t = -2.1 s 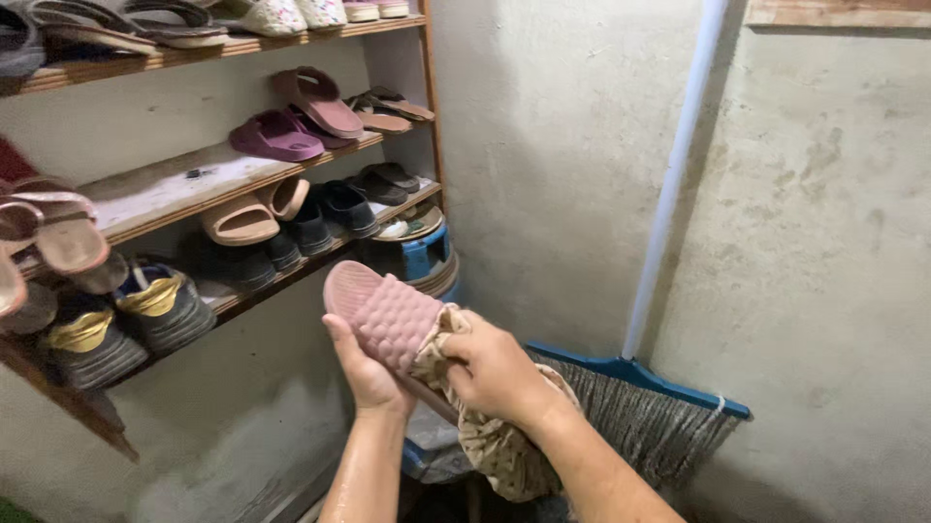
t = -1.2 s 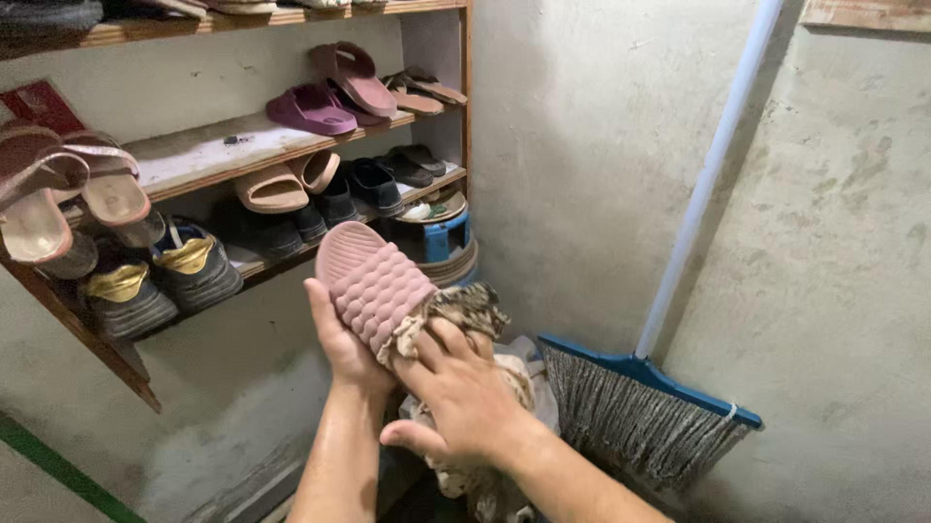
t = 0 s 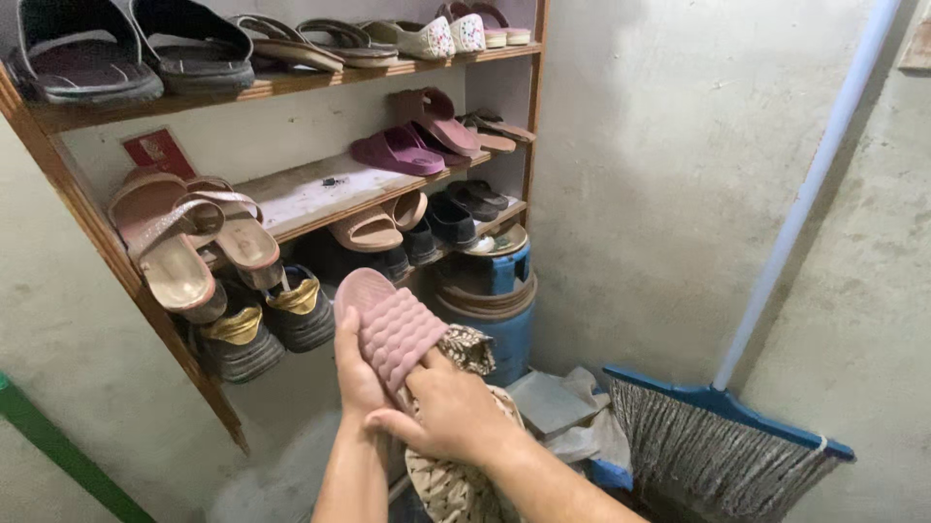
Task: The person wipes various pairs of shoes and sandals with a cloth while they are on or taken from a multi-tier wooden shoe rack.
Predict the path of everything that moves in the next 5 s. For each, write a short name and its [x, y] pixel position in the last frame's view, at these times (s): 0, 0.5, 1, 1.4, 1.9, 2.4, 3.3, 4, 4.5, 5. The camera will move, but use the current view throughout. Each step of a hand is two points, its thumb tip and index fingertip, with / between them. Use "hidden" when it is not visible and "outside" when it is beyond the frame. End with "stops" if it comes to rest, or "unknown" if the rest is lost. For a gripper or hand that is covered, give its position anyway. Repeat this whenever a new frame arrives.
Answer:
pink quilted slide sandal: [402, 340] [361, 328] [391, 316] [414, 318] [436, 341] [463, 330] [529, 373] [604, 385] [550, 368] [429, 300]
beige dotted cloth: [463, 462] [487, 440] [487, 431] [480, 421] [545, 416] [562, 427] [618, 423] [659, 391] [596, 378] [488, 336]
left hand: [348, 311]/[401, 295] [280, 297]/[329, 283] [335, 298]/[376, 277] [386, 294]/[390, 303] [371, 284]/[425, 280] [385, 302]/[447, 263] [454, 322]/[515, 316] [587, 327]/[579, 326] [501, 316]/[544, 326] [367, 265]/[403, 250]
right hand: [374, 417]/[399, 372] [491, 411]/[475, 393] [484, 399]/[475, 377] [470, 404]/[451, 387] [536, 364]/[529, 345] [538, 359]/[531, 359] [614, 393]/[602, 385] [625, 304]/[606, 286] [567, 305]/[545, 306] [481, 316]/[466, 315]

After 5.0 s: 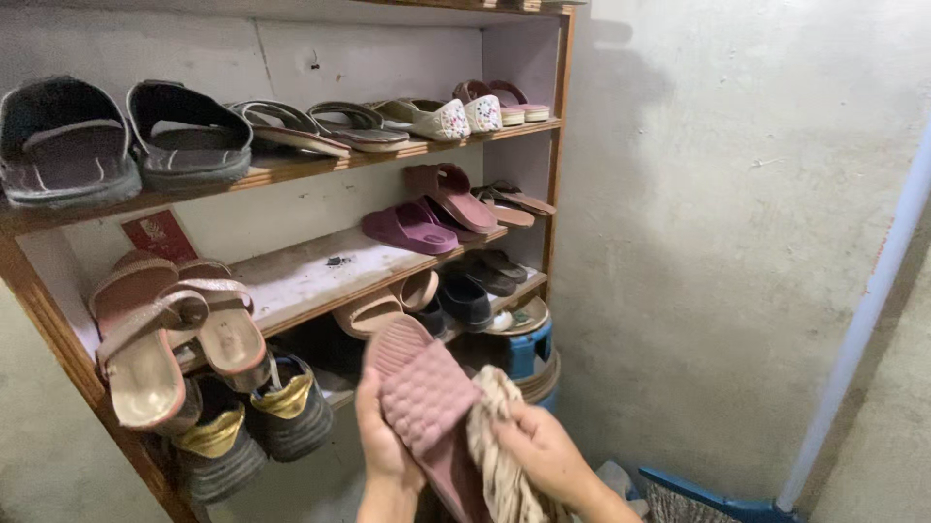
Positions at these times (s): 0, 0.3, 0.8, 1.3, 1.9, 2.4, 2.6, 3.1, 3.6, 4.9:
pink quilted slide sandal: [432, 414] [390, 358] [428, 270] [424, 204] stops
beige dotted cloth: [500, 453] [482, 419] [490, 375] [472, 299] [469, 293] [469, 300] [446, 296] [360, 313] [422, 313] [381, 295]
left hand: [365, 372]/[408, 348] [312, 327]/[369, 300] [377, 256]/[393, 245] [425, 241]/[409, 216] [436, 254]/[415, 222] [448, 269]/[437, 249] [431, 288]/[424, 273] [345, 309]/[362, 298] [399, 312]/[405, 291] [358, 304]/[373, 297]
right hand: [493, 429]/[476, 423] [452, 462]/[482, 389] [470, 360]/[487, 321] [441, 242]/[458, 216] [441, 247]/[458, 222] [480, 252]/[480, 243] [445, 266]/[451, 247] [354, 329]/[361, 265] [384, 234]/[375, 199] [300, 239]/[325, 247]

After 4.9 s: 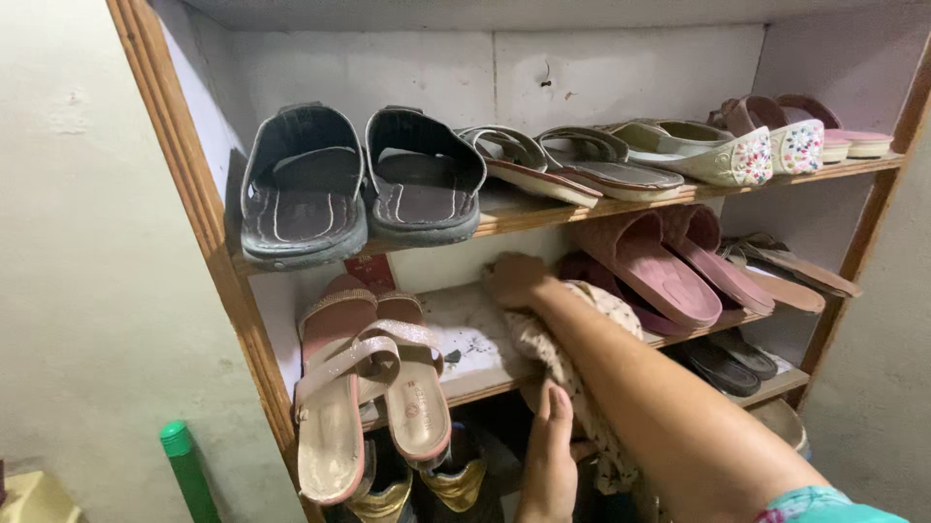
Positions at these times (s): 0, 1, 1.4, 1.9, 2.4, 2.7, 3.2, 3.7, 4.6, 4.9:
beige dotted cloth: [560, 356] [511, 359] [522, 364] [500, 380] [534, 408] [494, 418] [484, 420] [477, 426] [482, 411] [499, 416]
pink sandal with glitter straps: [333, 392] [333, 392] [333, 392] [333, 392] [333, 392] [333, 392] [319, 418] [321, 410] [306, 398] [303, 436]
pink sandal with glitter straps: [409, 375] [409, 375] [409, 375] [409, 375] [409, 375] [409, 375] [396, 389] [387, 383] [403, 358] [413, 371]
left hand: [550, 391]/[560, 370] [502, 412]/[510, 384] [534, 410]/[514, 384] [547, 447]/[523, 425] [553, 486]/[531, 465] [378, 427]/[378, 404] [373, 327]/[356, 283] [382, 328]/[374, 298] [393, 291]/[366, 266] [405, 336]/[383, 301]
right hand: [481, 273]/[503, 284] [424, 299]/[434, 294] [463, 273]/[482, 259] [427, 305]/[427, 294] [458, 315]/[490, 303] [456, 314]/[471, 313] [456, 319]/[473, 318] [453, 319]/[471, 319] [451, 311]/[468, 306] [466, 307]/[486, 303]

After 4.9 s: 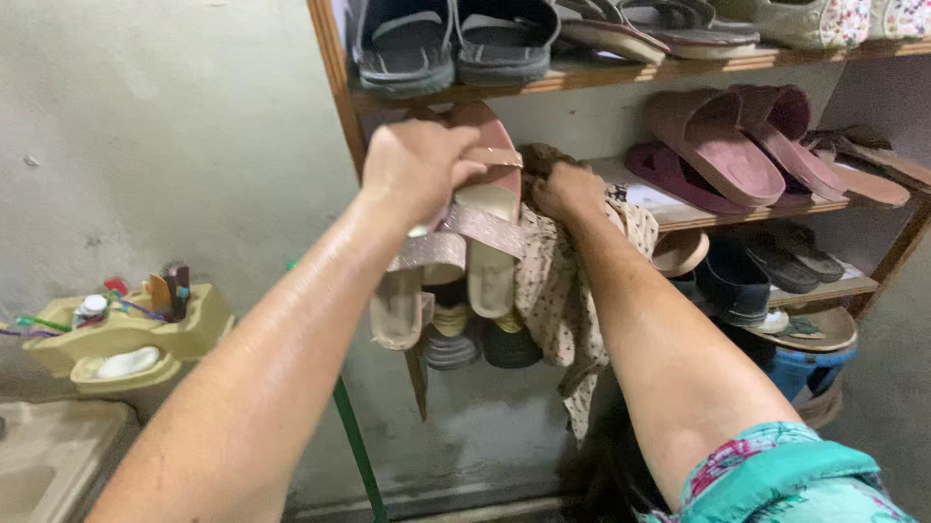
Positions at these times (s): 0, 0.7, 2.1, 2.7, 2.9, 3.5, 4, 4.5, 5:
beige dotted cloth: [559, 283] [570, 303] [544, 271] [530, 259] [539, 252] [518, 260] [500, 262] [501, 267] [507, 268]
pink sandal with glitter straps: [404, 254] [405, 285] [353, 337] [380, 324] [390, 323] [374, 318] [379, 318] [384, 319] [391, 327]
pink sandal with glitter straps: [489, 212] [491, 225] [431, 316] [445, 307] [453, 299] [443, 298] [446, 296] [443, 299] [448, 305]
left hand: [485, 178]/[469, 152] [483, 195]/[461, 182] [416, 261]/[408, 251] [428, 255]/[425, 251] [436, 253]/[426, 249] [417, 258]/[409, 255] [424, 259]/[411, 260] [423, 255]/[416, 250] [428, 252]/[425, 248]
right hand: [538, 184]/[558, 184] [534, 193]/[566, 187] [511, 166]/[536, 161] [452, 168]/[455, 162] [477, 164]/[488, 167] [413, 179]/[419, 180] [408, 188]/[398, 187] [401, 199]/[390, 196] [397, 196]/[396, 188]

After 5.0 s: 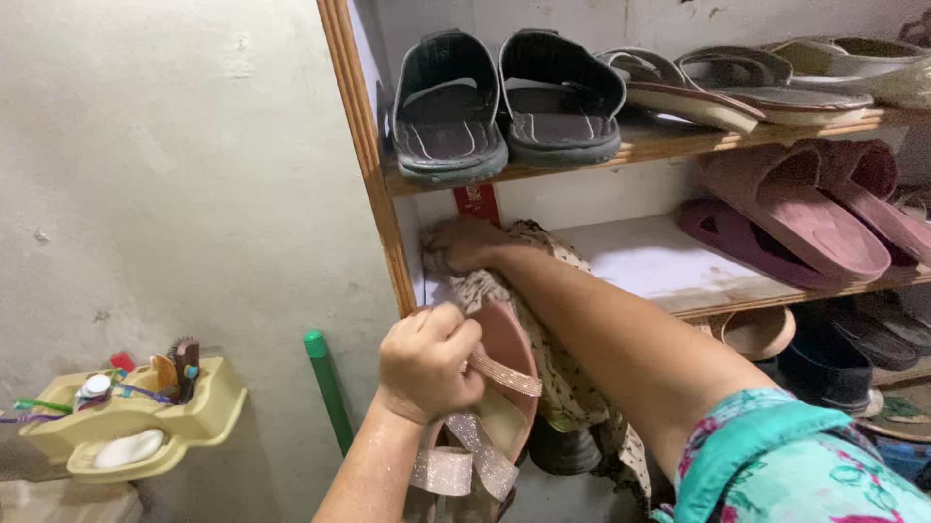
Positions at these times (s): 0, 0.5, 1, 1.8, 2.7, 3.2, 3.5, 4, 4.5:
beige dotted cloth: [550, 341] [541, 333] [568, 317] [578, 354] [523, 374] [554, 519] [481, 483] [670, 436] [597, 404]
pink sandal with glitter straps: [433, 450] [440, 448] [437, 444] [438, 442] outside outside hidden hidden hidden
pink sandal with glitter straps: [495, 407] [499, 416] [498, 410] [495, 412] outside outside outside outside outside
left hand: [472, 345]/[469, 342] [474, 351]/[473, 340] [469, 345]/[465, 340] [472, 345]/[468, 341] [434, 465]/[419, 463] outside outside [492, 516]/[475, 517] [480, 484]/[454, 482]
right hand: [427, 264]/[424, 253] [443, 261]/[426, 253] [534, 193]/[517, 177] [508, 267]/[495, 249] [443, 289]/[435, 275] [460, 418]/[427, 415] [477, 466]/[431, 410] [648, 288]/[636, 254] [487, 354]/[459, 318]

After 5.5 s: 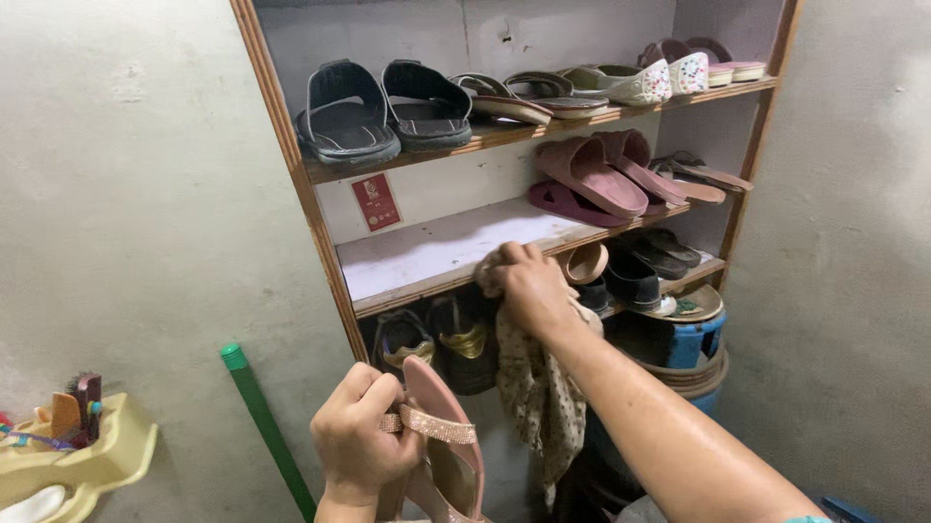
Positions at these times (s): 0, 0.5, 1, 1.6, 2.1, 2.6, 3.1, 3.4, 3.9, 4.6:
beige dotted cloth: [538, 363] [563, 395] [548, 408] [550, 407] [524, 353] [496, 341] [509, 371] [512, 399] [504, 427] [534, 463]
pink sandal with glitter straps: [393, 501] [421, 488] [426, 447] [411, 335] [403, 285] [392, 291] [395, 290] [411, 295] [393, 252] [429, 258]
pink sandal with glitter straps: [442, 453] [461, 432] [464, 396] [466, 309] [457, 265] [451, 266] [456, 263] [465, 264] [455, 256] [507, 262]
left hand: [417, 400]/[399, 401] [426, 387]/[420, 382] [441, 345]/[431, 331] [447, 239]/[430, 235] [416, 217]/[405, 214] [431, 230]/[403, 224] [426, 229]/[409, 204] [450, 242]/[440, 224] [459, 297]/[452, 267] [435, 339]/[437, 302]
right hand: [500, 290]/[491, 289] [535, 310]/[523, 278] [541, 327]/[520, 299] [529, 394]/[517, 289] [495, 347]/[494, 272] [472, 330]/[474, 272] [475, 328]/[480, 264] [475, 325]/[469, 286] [460, 310]/[452, 273] [514, 334]/[519, 291]

